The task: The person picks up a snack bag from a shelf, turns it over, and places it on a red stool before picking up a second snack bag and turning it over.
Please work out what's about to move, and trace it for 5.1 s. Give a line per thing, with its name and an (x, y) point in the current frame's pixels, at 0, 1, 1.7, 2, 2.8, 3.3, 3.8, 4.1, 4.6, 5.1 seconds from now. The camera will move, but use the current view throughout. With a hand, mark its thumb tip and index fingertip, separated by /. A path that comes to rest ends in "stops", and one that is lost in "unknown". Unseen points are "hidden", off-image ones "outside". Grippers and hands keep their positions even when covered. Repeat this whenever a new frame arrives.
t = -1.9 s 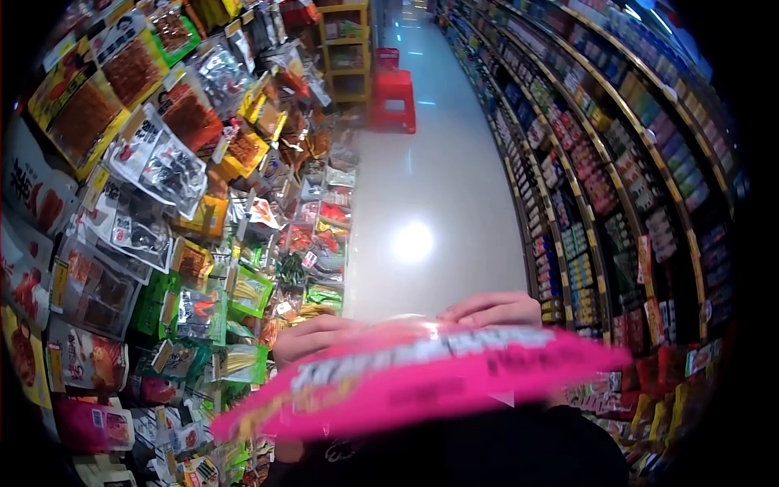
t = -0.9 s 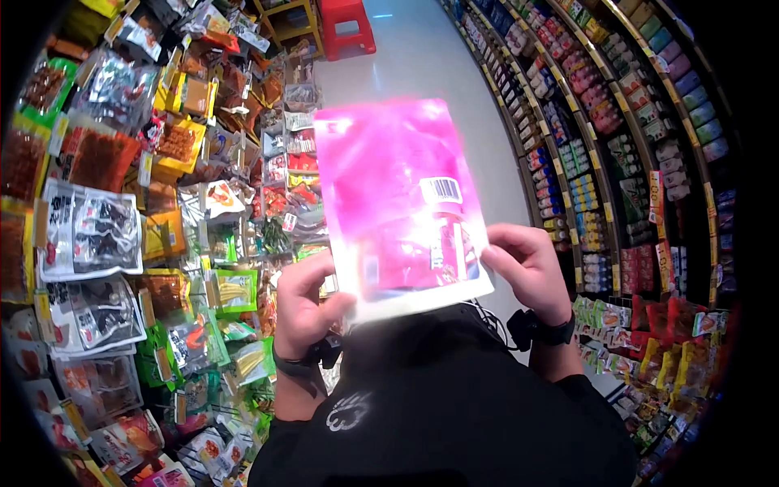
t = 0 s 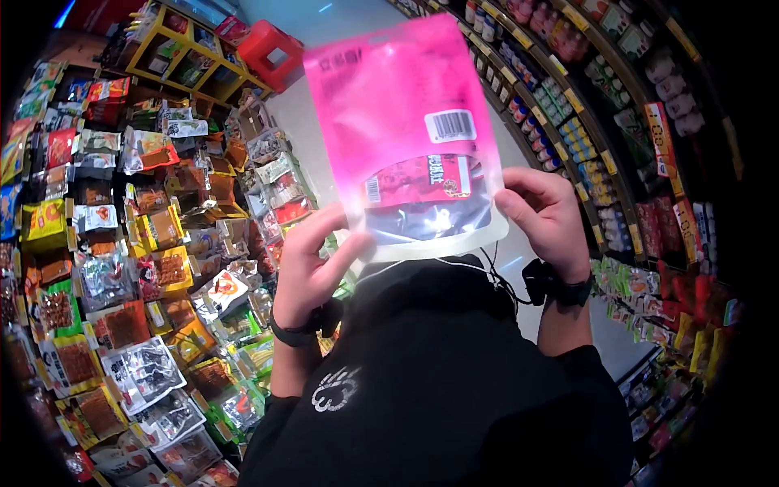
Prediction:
pink snack bag: (405, 144) (332, 81) (238, 91) (224, 106) (191, 93) (202, 30) (201, 23) (196, 24) (207, 19) outside
left hand: (364, 234)/(363, 220) (287, 136)/(287, 124) (207, 125)/(215, 128) (193, 130)/(205, 133) (176, 124)/(179, 123) (191, 60)/(190, 60) (191, 48)/(189, 44) (186, 47)/(185, 49) (187, 34)/(192, 37) (205, 5)/(208, 6)
right hand: (495, 194)/(487, 181) (393, 76)/(390, 71) (239, 65)/(246, 72) (220, 77)/(229, 87) (194, 70)/(195, 71) (216, 15)/(215, 17) (214, 5)/(211, 6) (204, 8)/(205, 9) (209, 1)/(212, 4) outside

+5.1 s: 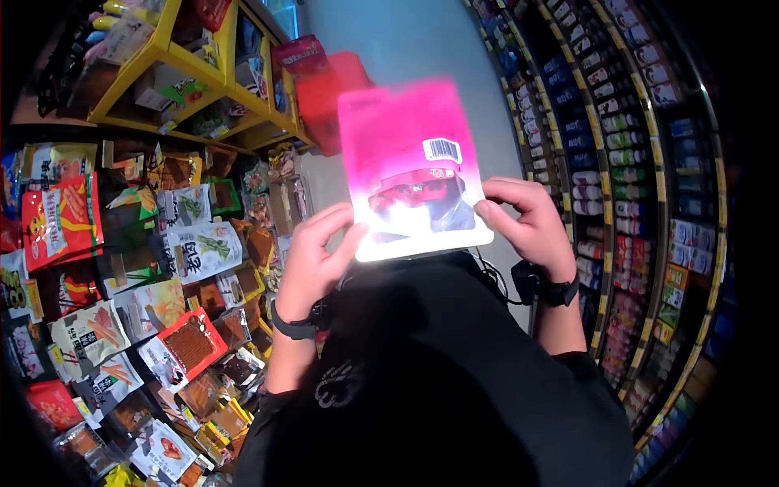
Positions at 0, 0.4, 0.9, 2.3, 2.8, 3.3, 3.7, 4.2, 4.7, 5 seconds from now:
pink snack bag: (411, 168) (412, 70) (383, 92) (307, 71) stops
left hand: (364, 227)/(362, 214) (389, 151)/(384, 135) (336, 106)/(335, 99) (286, 72)/(283, 69) (300, 82)/(299, 84) (375, 184)/(378, 189) (424, 194)/(429, 199) (483, 224)/(480, 223) (509, 242)/(507, 239) (516, 252)/(518, 243)
right hand: (481, 201)/(473, 193) (512, 117)/(502, 106) (455, 60)/(443, 49) (326, 59)/(324, 55) (384, 51)/(383, 53) outside/(408, 1) (442, 43)/(440, 46) (427, 74)/(423, 76) (449, 133)/(443, 133) (434, 164)/(428, 164)

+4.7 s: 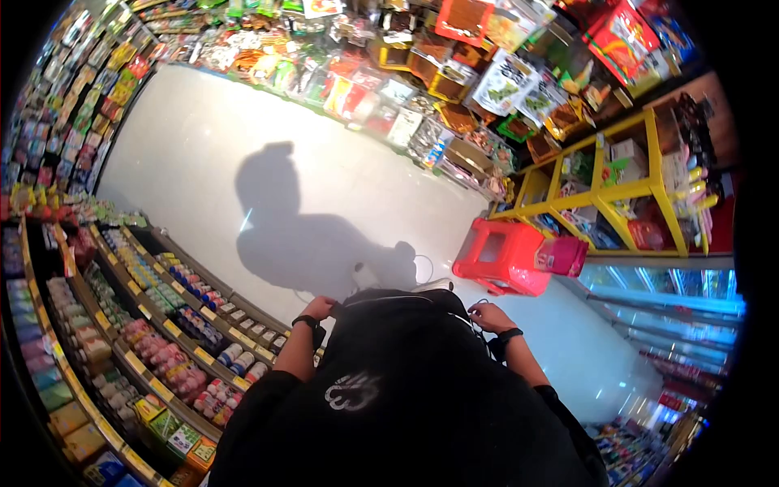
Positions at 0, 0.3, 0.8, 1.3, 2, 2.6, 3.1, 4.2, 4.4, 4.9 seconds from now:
left hand: (339, 303)/(340, 305) (323, 304)/(327, 312) (312, 300)/(318, 304) (309, 263)/(310, 270) (270, 259)/(278, 263) (224, 239)/(229, 240) (195, 202)/(200, 204) (177, 178)/(180, 174) (169, 175)/(172, 173) (163, 169)/(166, 170)
right hand: (471, 311)/(470, 308) (460, 284)/(458, 280) (457, 252)/(451, 250) (451, 206)/(447, 206) (327, 146)/(330, 148) (292, 120)/(294, 122) (270, 90)/(273, 93) (214, 78)/(217, 80) (199, 81)/(204, 81) (172, 96)/(177, 96)

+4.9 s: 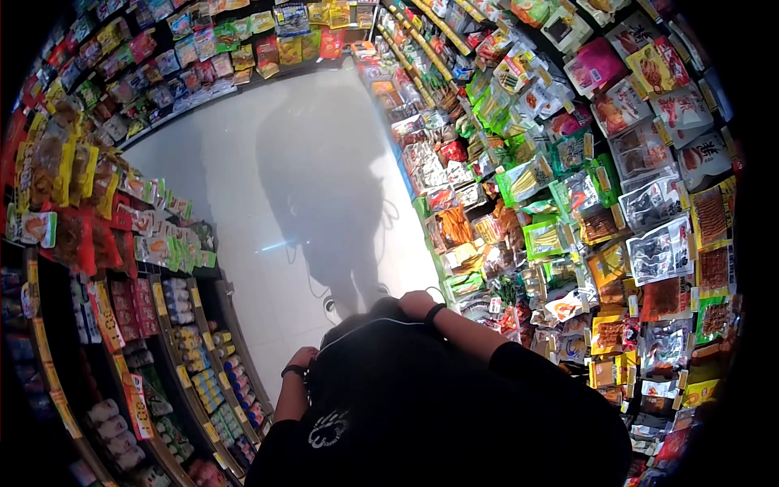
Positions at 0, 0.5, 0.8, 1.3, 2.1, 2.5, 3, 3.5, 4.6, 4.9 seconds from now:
left hand: (319, 352)/(321, 352) (308, 337)/(307, 342) (309, 314)/(310, 318) (319, 256)/(318, 261) (324, 211)/(322, 217) (326, 180)/(324, 186) (337, 141)/(333, 147) (388, 91)/(388, 96) (544, 57)/(552, 54) (542, 57)/(550, 57)
right hand: (404, 304)/(407, 304) (405, 288)/(407, 289) (406, 264)/(408, 266) (424, 229)/(422, 231) (435, 219)/(436, 223) (428, 178)/(431, 181) (447, 133)/(446, 136) (518, 113)/(517, 115) (589, 88)/(594, 92) (583, 85)/(583, 87)

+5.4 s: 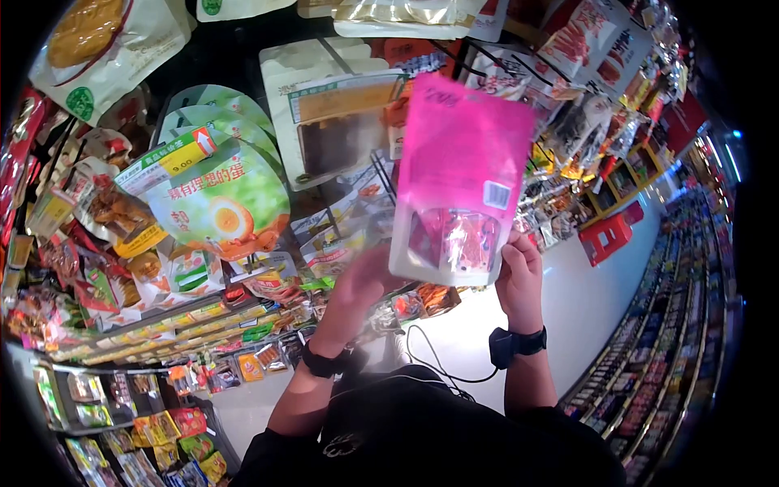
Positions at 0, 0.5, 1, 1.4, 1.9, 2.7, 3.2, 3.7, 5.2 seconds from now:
pink snack bag: (460, 183) (509, 272) (546, 367) (558, 387) (585, 398) (612, 323) (623, 306) (632, 302) (654, 261)
left hand: (386, 281)/(389, 244) (428, 317)/(437, 296) (493, 358)/(493, 344) (533, 378)/(543, 365) (559, 392)/(572, 385) (593, 324)/(596, 320) (608, 303)/(611, 303) (614, 299)/(620, 297) (644, 260)/(640, 264)
right hand: (503, 242)/(498, 237) (516, 332)/(514, 325) (540, 376)/(539, 367) (556, 404)/(553, 402) (573, 420)/(572, 415) (606, 354)/(606, 348) (617, 337)/(618, 331) (630, 327)/(630, 323) (655, 279)/(654, 275)

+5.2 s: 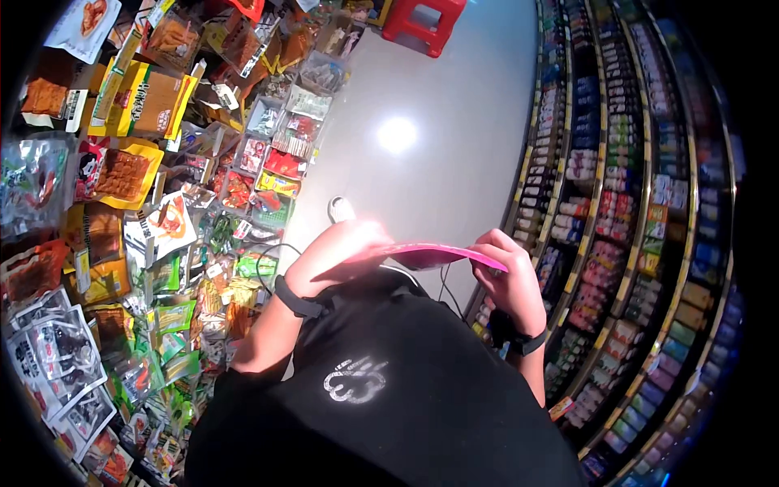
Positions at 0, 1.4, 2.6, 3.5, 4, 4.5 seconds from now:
pink snack bag: (428, 256) (538, 102) outside outside outside outside
left hand: (389, 254)/(392, 245) (519, 95)/(523, 89) outside outside outside outside
right hand: (473, 264)/(470, 249) (563, 119)/(557, 103) outside outside outside outside

